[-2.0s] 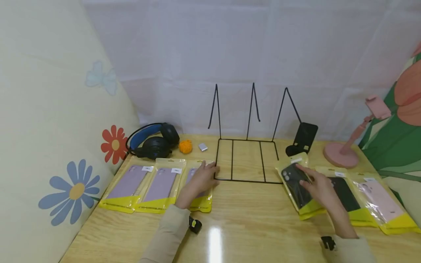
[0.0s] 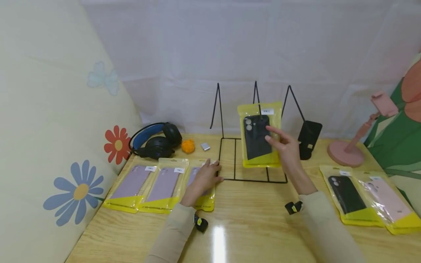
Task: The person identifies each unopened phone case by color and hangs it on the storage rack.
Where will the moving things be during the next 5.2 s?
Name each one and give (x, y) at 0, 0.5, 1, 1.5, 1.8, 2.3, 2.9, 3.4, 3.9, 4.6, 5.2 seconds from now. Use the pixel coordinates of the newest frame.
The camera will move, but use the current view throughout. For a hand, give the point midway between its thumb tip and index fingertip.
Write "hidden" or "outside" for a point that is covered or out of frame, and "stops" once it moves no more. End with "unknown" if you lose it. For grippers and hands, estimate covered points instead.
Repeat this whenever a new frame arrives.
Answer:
black phone case in yellow packaging: (261, 135) (261, 122) (259, 115) (261, 111) (254, 109) stops
black phone case in yellow packaging: (348, 195) (348, 195) (348, 195) (348, 195) (348, 195) (348, 195) (348, 195) (344, 194) (344, 193) (315, 187) (277, 175)
right hand: (252, 132) (250, 120) (248, 116) (254, 118) (265, 132) (306, 163) (331, 192) (328, 192) (327, 187) (302, 180) (269, 175)

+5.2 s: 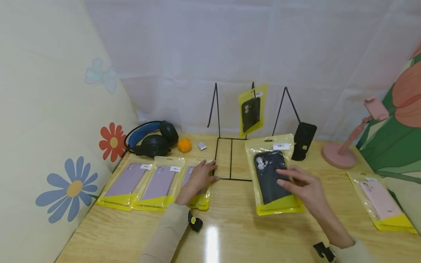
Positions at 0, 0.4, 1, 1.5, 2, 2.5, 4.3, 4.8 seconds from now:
black phone case in yellow packaging: (273, 175) (262, 161) (258, 153) (256, 142) (253, 129) (254, 125) stops
pink phone case in yellow packaging: (380, 201) (380, 201) (380, 201) (380, 201) (380, 201) (380, 201) hidden (370, 200)
right hand: (264, 175) (253, 165) (249, 154) (246, 142) (243, 130) (247, 133) unknown

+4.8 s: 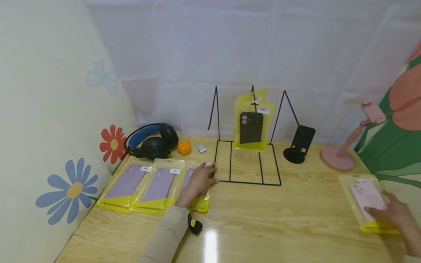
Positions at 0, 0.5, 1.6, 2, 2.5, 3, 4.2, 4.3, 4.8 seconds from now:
pink phone case in yellow packaging: (368, 202) (352, 191) (313, 177) (308, 170) (301, 162) (294, 146) (282, 126) stops
right hand: (358, 196) (341, 186) (310, 183) (305, 176) (295, 166) (288, 151) (280, 140) (282, 146) (271, 170)

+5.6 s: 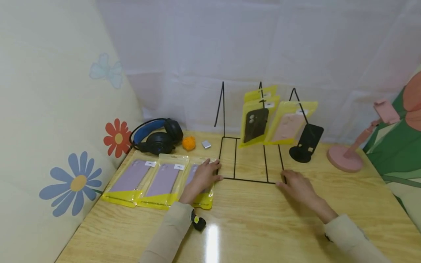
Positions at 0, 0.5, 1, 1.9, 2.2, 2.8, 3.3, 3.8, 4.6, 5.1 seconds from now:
purple phone case in yellow packaging: (131, 179) (131, 179) (131, 179) (131, 179) (131, 179) (131, 179) (131, 179) (131, 180) (131, 178) (122, 158)
left hand: (209, 169) (209, 169) (209, 170) (209, 170) (206, 167) (139, 167) (123, 172) (123, 173) (118, 168) (105, 149)

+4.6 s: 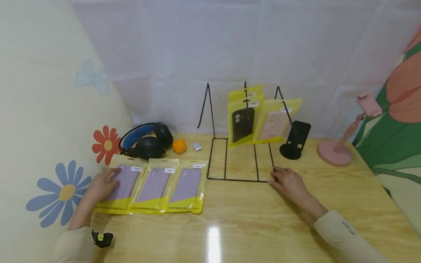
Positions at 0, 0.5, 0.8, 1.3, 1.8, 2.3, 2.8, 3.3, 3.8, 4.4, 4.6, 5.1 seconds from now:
purple phone case in yellow packaging: (121, 184) (107, 165) (148, 158) (188, 163) (197, 159) (198, 162) (198, 156) (199, 146) (198, 138) (202, 130) (203, 127) (206, 119)
left hand: (108, 174) (91, 156) (127, 157) (166, 160) (174, 155) (174, 157) (175, 151) (177, 142) (176, 132) (181, 123) (182, 121) (186, 112)

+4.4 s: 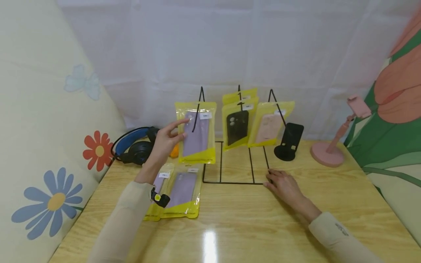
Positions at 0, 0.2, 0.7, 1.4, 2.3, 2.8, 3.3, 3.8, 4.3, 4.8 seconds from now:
purple phone case in yellow packaging: (197, 133) (198, 130) (201, 122) (201, 115) stops
purple phone case in yellow packaging: (155, 188) (155, 188) (155, 188) (155, 188) (155, 188) (145, 192) (145, 192) (144, 191) (142, 177) hidden
left hand: (175, 127) (177, 124) (180, 115) (175, 115) (137, 169) (140, 183) (141, 184) (138, 180) (127, 164) (148, 165)

